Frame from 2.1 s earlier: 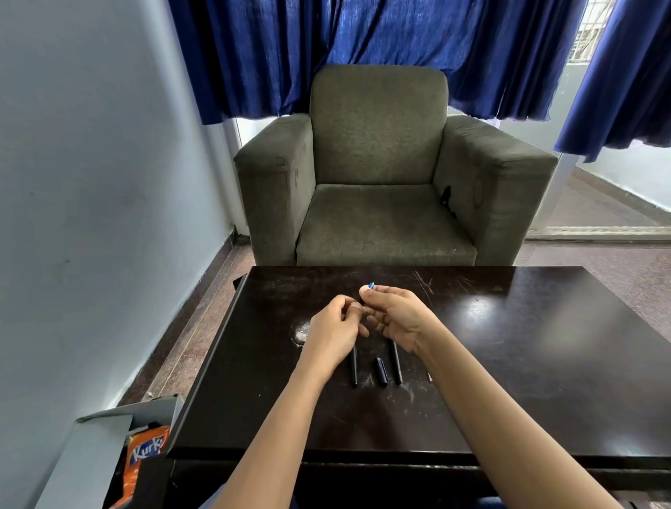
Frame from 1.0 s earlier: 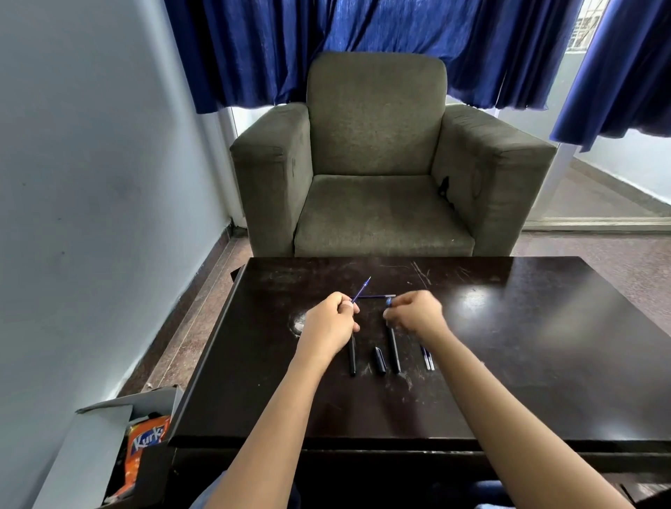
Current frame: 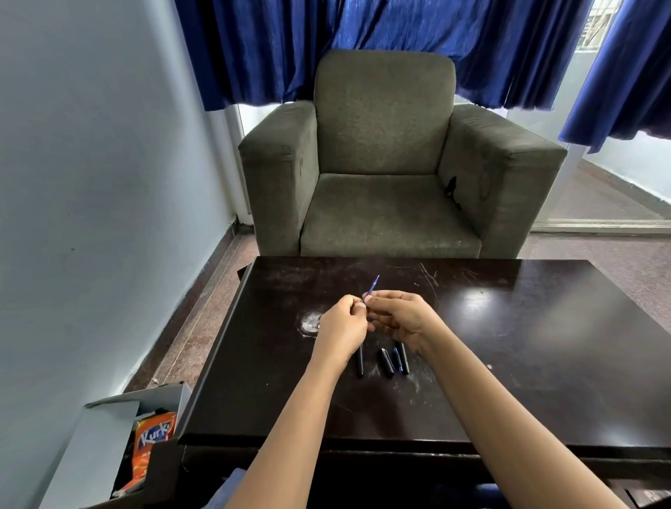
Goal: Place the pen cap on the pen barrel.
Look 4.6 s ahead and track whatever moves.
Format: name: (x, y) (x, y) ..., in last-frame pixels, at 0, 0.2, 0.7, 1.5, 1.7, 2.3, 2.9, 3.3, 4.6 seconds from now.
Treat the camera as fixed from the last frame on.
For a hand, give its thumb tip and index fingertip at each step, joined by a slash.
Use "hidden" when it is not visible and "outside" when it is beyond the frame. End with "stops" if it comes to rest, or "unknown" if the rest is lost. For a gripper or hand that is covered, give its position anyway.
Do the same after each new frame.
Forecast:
blue ink refill: (370, 291) (381, 262) (367, 281) (363, 292) (364, 292) (382, 294) stops
blue ink refill: (435, 347) (435, 347) (435, 347) (435, 347) (435, 347) (435, 347) (435, 343) (445, 343) (372, 282)
left hand: (358, 298)/(370, 306) (356, 300)/(370, 307) (342, 301)/(354, 303) (350, 301)/(357, 301) (350, 299)/(356, 299) (349, 301)/(363, 305) (353, 303)/(370, 313) (354, 303)/(367, 311) (358, 291)/(372, 300)
right hand: (363, 301)/(362, 300) (385, 254)/(384, 251) (376, 283)/(368, 285) (367, 292)/(363, 291) (367, 294)/(363, 290) (415, 303)/(425, 299) (434, 334)/(444, 336) (438, 335)/(449, 333) (379, 293)/(372, 293)

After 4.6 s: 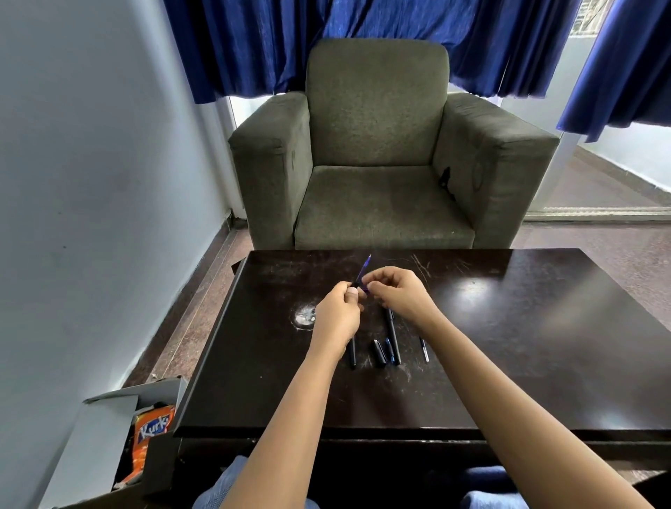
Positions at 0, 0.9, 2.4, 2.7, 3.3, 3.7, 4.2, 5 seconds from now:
blue pen tip section: (389, 351) (388, 342) (376, 283) (378, 284) (382, 274) (400, 258) (394, 260) (397, 266)
blue ink refill: (360, 275) (359, 273) (364, 273) (365, 273) (365, 273) (369, 276) (371, 278) (375, 282)
right hand: (369, 286)/(363, 286) (387, 358)/(385, 327) (369, 297)/(370, 274) (367, 296)/(373, 280) (382, 275)/(387, 267) (400, 259)/(402, 252) (391, 265)/(389, 253) (394, 267)/(387, 264)

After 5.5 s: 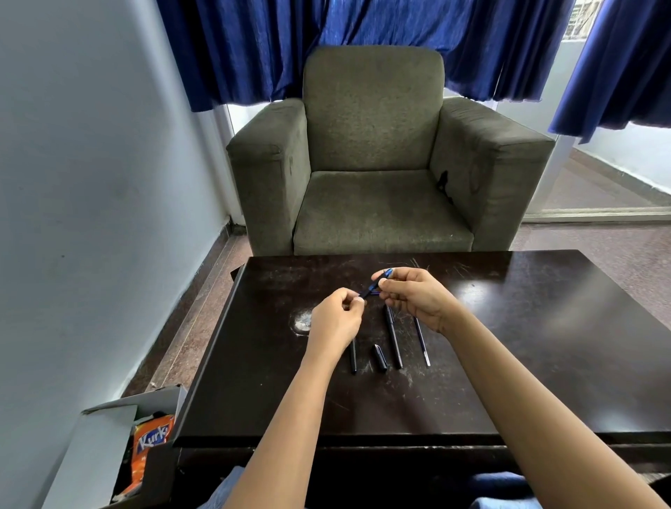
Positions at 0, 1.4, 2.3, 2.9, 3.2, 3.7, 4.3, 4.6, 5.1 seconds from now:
blue pen tip section: (382, 279) (382, 279) (379, 282) (374, 277) (376, 276) (376, 271) (361, 268) stops
left hand: (355, 295)/(361, 299) (362, 285)/(370, 308) (356, 288)/(367, 308) (358, 289)/(372, 311) (360, 287)/(375, 308) (362, 282)/(375, 302) (346, 281)/(365, 302) stops
right hand: (378, 285)/(370, 279) (368, 277)/(378, 287) (365, 282)/(371, 292) (368, 277)/(367, 291) (375, 280)/(363, 277) (373, 278)/(363, 271) (361, 291)/(362, 290) (366, 353)/(371, 339) (366, 359)/(368, 346)

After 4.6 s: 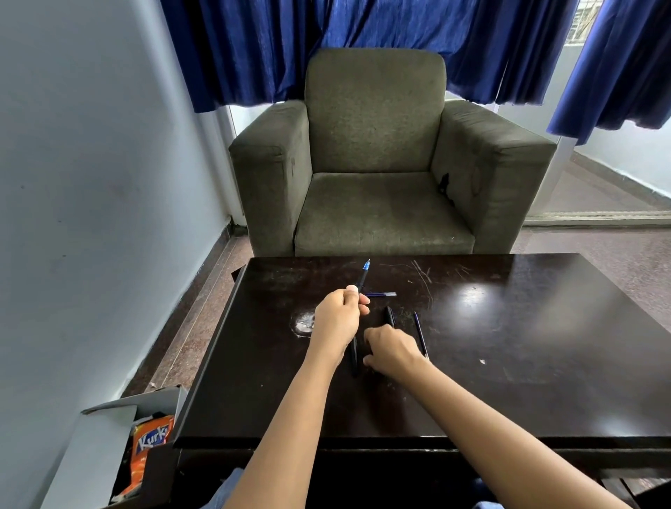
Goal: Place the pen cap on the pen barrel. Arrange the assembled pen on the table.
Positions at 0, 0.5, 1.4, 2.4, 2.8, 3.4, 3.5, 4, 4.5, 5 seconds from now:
black pen barrel: (358, 291) (359, 289) (360, 295) (336, 296) (346, 298) (372, 342) (372, 341) (379, 337) stops
black pen cap: (377, 356) (372, 351) (373, 272) (321, 261) (335, 260) (366, 325) (367, 322) (377, 316) stops
left hand: (348, 283)/(368, 303) (350, 283)/(368, 302) (357, 286)/(373, 307) (323, 280)/(349, 282) (330, 286)/(356, 286) (339, 291)/(353, 302) (340, 290)/(351, 300) (339, 290)/(345, 305) stops
right hand: (367, 355)/(371, 341) (367, 360)/(368, 347) (372, 279)/(375, 262) (346, 301)/(356, 284) (346, 317)/(364, 286) (384, 359)/(379, 351) (383, 358)/(378, 350) (391, 350)/(385, 345) (393, 351)/(386, 346) (397, 348)/(390, 341)

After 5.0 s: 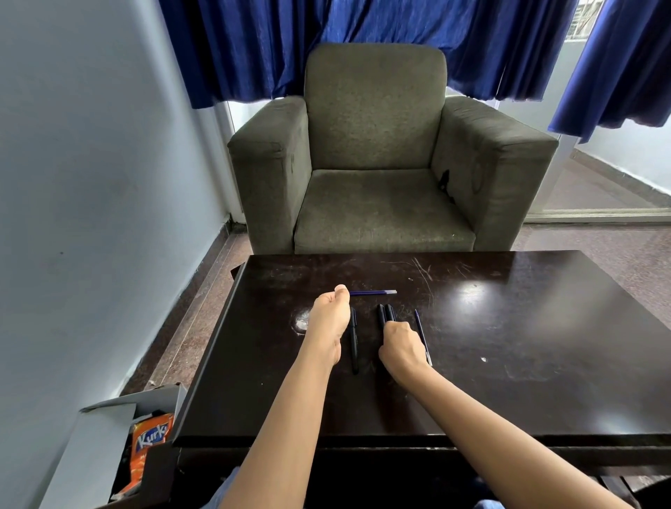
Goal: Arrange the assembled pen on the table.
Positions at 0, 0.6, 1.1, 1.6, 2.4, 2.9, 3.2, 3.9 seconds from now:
black pen barrel: (354, 346) (355, 343) (348, 311) (323, 289) (359, 297) (360, 297) (339, 301) (344, 296)
black pen cap: (353, 317) (353, 318) (346, 279) (323, 256) (375, 281) (378, 276) (376, 301) (371, 353)
left hand: (338, 284)/(346, 300) (335, 283)/(347, 297) (326, 285)/(324, 300) (319, 287)/(338, 285) (357, 287)/(354, 316) (363, 286)/(359, 316) (336, 296)/(339, 306) (342, 292)/(348, 306)
right hand: (398, 346)/(391, 339) (352, 341)/(367, 341) (346, 330)/(353, 339) (336, 302)/(339, 314) (362, 271)/(362, 297) (365, 269)/(369, 292) (384, 290)/(401, 313) (365, 290)/(369, 320)

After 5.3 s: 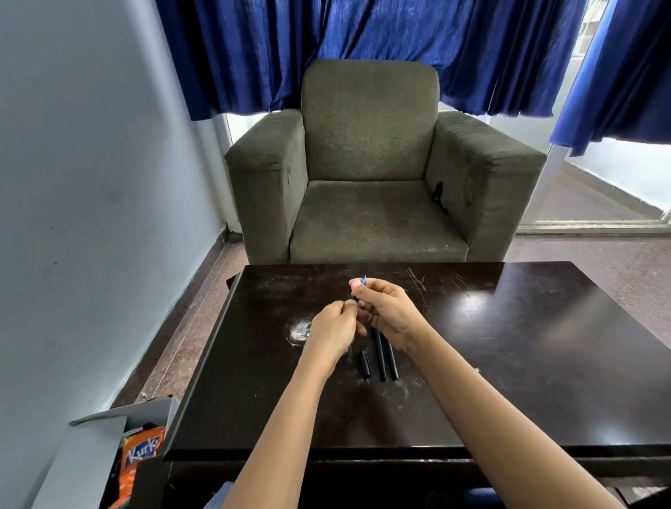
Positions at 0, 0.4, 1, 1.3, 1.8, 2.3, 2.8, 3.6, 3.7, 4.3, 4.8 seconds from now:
black pen barrel: (351, 305) (350, 307) (350, 306) (343, 302) (346, 308) (345, 312) (339, 315) (339, 316) (340, 316) (337, 321) (335, 320)
blue pen tip section: (362, 284) (361, 286) (362, 286) (349, 283) (359, 289) (365, 285) (376, 326) (376, 361) stops
blue ink refill: hidden hidden hidden hidden hidden (354, 303) (352, 297) (352, 299) (354, 299) (377, 272) (354, 293)
left hand: (350, 297)/(364, 315) (344, 296)/(361, 317) (349, 296)/(355, 312) (344, 296)/(345, 305) (353, 300)/(353, 310) (351, 302)/(360, 310) (339, 310)/(353, 319) (343, 305)/(349, 313) (344, 308)/(351, 313) (336, 333)/(338, 329) (330, 324)/(332, 324)
right hand: (352, 286)/(350, 288) (351, 287)/(349, 292) (356, 289)/(349, 286) (355, 291)/(354, 290) (355, 299)/(344, 288) (362, 286)/(358, 279) (378, 334)/(378, 335) (347, 311)/(342, 312) (347, 309)/(344, 309) (386, 274)/(376, 274) (363, 291)/(358, 292)

